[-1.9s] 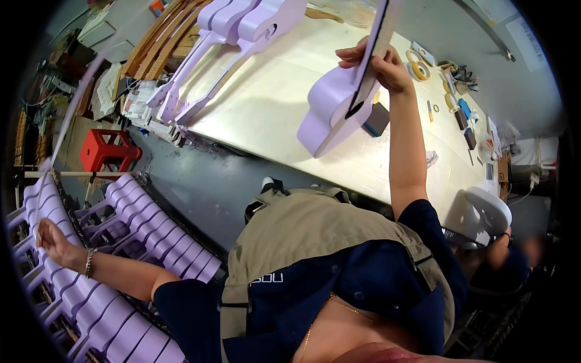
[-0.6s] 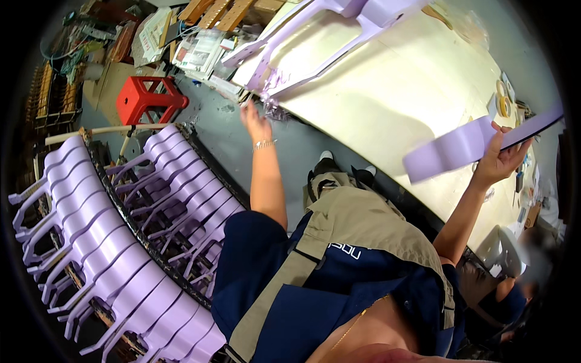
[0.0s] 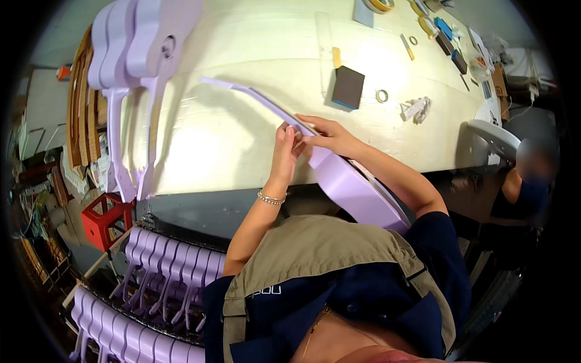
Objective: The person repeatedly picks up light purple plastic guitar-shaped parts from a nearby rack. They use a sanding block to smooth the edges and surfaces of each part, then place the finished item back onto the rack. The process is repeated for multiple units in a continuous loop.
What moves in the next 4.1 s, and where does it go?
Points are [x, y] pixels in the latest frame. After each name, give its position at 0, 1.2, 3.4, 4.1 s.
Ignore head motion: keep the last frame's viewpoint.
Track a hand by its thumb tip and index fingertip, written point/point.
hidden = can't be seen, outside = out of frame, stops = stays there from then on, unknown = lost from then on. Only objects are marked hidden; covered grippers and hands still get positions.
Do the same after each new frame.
light purple ukulele with black fretboard: [329, 163] [328, 152] [322, 143] [322, 144]
blade with yellow taped handle: [337, 58] [342, 73] [309, 110] [310, 111]
left hand: [286, 127]/[296, 120] [279, 108]/[295, 105] [288, 93]/[293, 103] [288, 94]/[295, 102]
right hand: [306, 138]/[296, 117] [351, 73]/[333, 58] [326, 110]/[320, 108] [328, 108]/[322, 107]

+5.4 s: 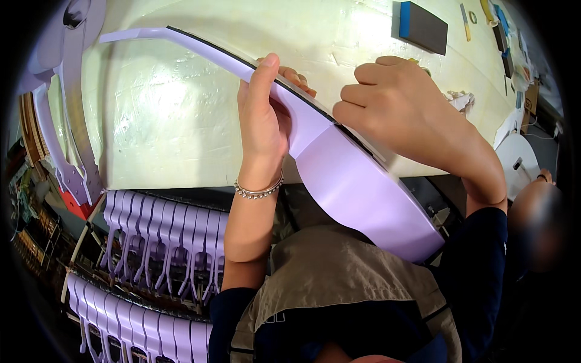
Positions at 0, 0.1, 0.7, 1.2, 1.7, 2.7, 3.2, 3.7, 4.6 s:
light purple ukulele with black fretboard: [322, 150] [322, 149] [328, 147] [328, 149] [329, 148] [332, 145] [329, 144] [332, 146] [337, 148]
black and blue sanding block: [423, 27] [423, 27] [423, 27] [404, 44] [373, 104] [353, 96] [332, 90] [266, 49] [214, 21]
blade with yellow taped handle: hidden hidden [385, 67] [376, 43] stops
clear plastic strip: [368, 145] [371, 146] [310, 51] [283, 36] stops
left hand: [269, 55]/[279, 70] [267, 54]/[277, 69] [316, 104]/[279, 66] [281, 82]/[280, 69] [262, 83]/[288, 66] [270, 83]/[291, 69] [268, 88]/[289, 69] [278, 90]/[300, 73] [282, 90]/[302, 74]
right hand: [368, 119]/[366, 114] [376, 122]/[374, 117] [366, 74]/[356, 64] [396, 68]/[391, 7] [362, 99]/[351, 64] [343, 91]/[341, 58] [317, 71]/[316, 46] [248, 21]/[255, 14] outside

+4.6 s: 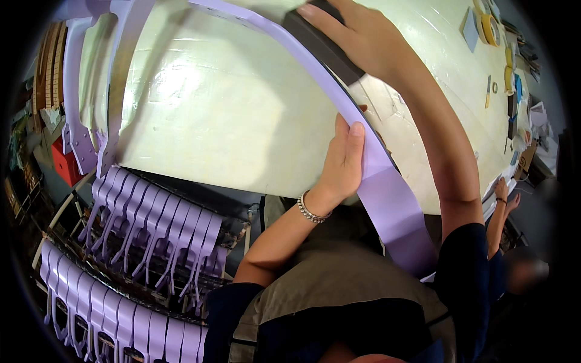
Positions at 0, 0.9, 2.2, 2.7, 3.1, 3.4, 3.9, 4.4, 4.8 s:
light purple ukulele with black fretboard: [381, 181] [406, 203] [387, 129] [368, 121] [371, 119] [375, 119] [376, 124] [375, 123] [366, 115]
black and blue sanding block: [322, 41] [464, 42] [409, 192] [408, 190] [400, 164] [396, 141] [394, 128] [394, 129] [386, 115]
left hand: [354, 124]/[362, 111] [441, 146]/[400, 86] [421, 82]/[423, 48] [408, 53]/[386, 37] [418, 54]/[392, 42] [421, 62]/[396, 48] [421, 66]/[392, 51] [419, 63]/[388, 50] [401, 51]/[370, 44]
right hand: [305, 5]/[319, 8] [488, 20]/outside [408, 189]/[415, 168] [405, 189]/[414, 169] [399, 161]/[408, 139] [398, 136]/[407, 109] [400, 114]/[404, 87] [398, 116]/[404, 87] [396, 109]/[402, 82]

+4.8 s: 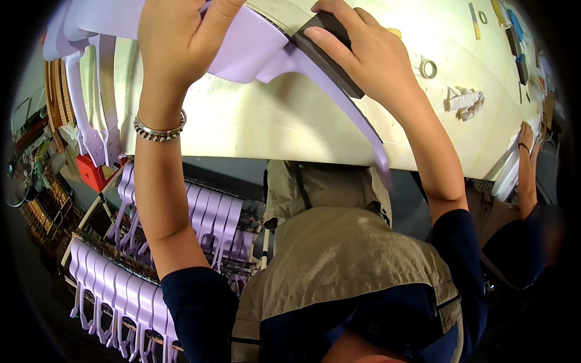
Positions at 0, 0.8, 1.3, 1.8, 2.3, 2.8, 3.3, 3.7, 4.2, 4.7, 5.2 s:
light purple ukulele with black fretboard: [254, 47] [247, 51] [247, 55] [252, 51] [243, 38] [252, 43] [195, 144] [223, 245] [253, 361] [248, 360] [239, 347]
black and blue sanding block: [327, 53] [392, 132] [389, 135] [428, 123] [422, 34] stops
left hand: outside outside outside outside [298, 45]/[298, 45] [317, 66]/[321, 66] [287, 205]/[273, 199] [238, 221]/[231, 223] [233, 359]/[234, 359] outside [225, 362]/[229, 358]
right hand: [314, 38]/[327, 15] [388, 124]/[387, 102] [389, 126]/[386, 107] [439, 107]/[432, 89] [350, 144]/[357, 104] [367, 145]/[367, 115] [345, 197]/[325, 174] [230, 237]/[248, 238] [198, 199]/[208, 207] [161, 196]/[167, 203] [168, 189]/[172, 197]

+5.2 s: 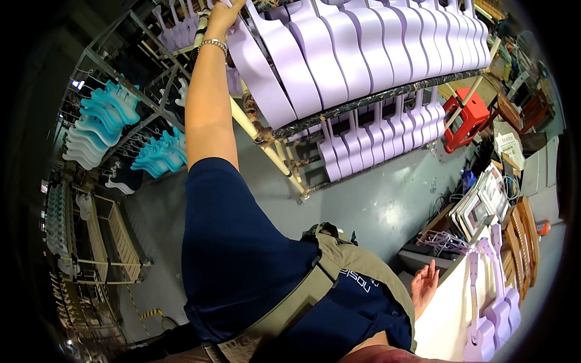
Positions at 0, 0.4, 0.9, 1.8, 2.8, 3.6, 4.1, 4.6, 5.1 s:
light purple ukulele with black fretboard: [250, 56] [250, 58] [290, 78] hidden hidden hidden hidden hidden hidden
light purple ukulele with taped fretboard: [479, 338] [479, 338] [479, 338] [476, 337] [443, 349] [448, 354] [440, 356] [439, 351] [455, 339]
left hand: outside/[236, 7] [244, 2]/[216, 4] [415, 141]/[418, 140] [475, 296]/[470, 302] [472, 309]/[477, 301] [482, 307]/[482, 305] [461, 347]/[477, 341] [462, 347]/[481, 328] [478, 266]/[473, 267]
right hand: [438, 271]/[434, 260] [430, 270]/[425, 259] [402, 300]/[400, 289] outside/[377, 358] outside/[390, 357] outside/[393, 356] [373, 360]/[380, 355] [376, 345]/[383, 353] [392, 344]/[399, 356]

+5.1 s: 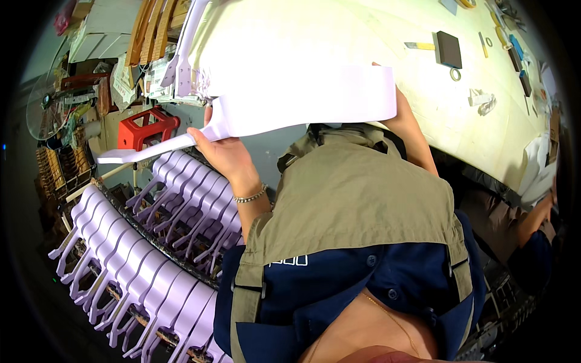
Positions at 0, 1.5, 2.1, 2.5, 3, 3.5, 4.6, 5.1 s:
light purple ukulele with taped fretboard: [259, 109] [266, 113] [314, 88] [305, 76] [253, 80] [260, 83] [333, 84] [339, 72]
left hand: [189, 134]/[200, 114] [190, 121]/[184, 107] [298, 86]/[253, 36] [254, 61]/[241, 29] [188, 97]/[199, 84] [186, 102]/[202, 86] [248, 92]/[244, 63] [213, 85]/[214, 47]
right hand: [358, 110]/[369, 72] [355, 111]/[375, 53] [354, 110]/[374, 44] [372, 79]/[390, 43] [401, 79]/[371, 65] [406, 80]/[374, 67] [392, 93]/[389, 74] [404, 85]/[394, 68]

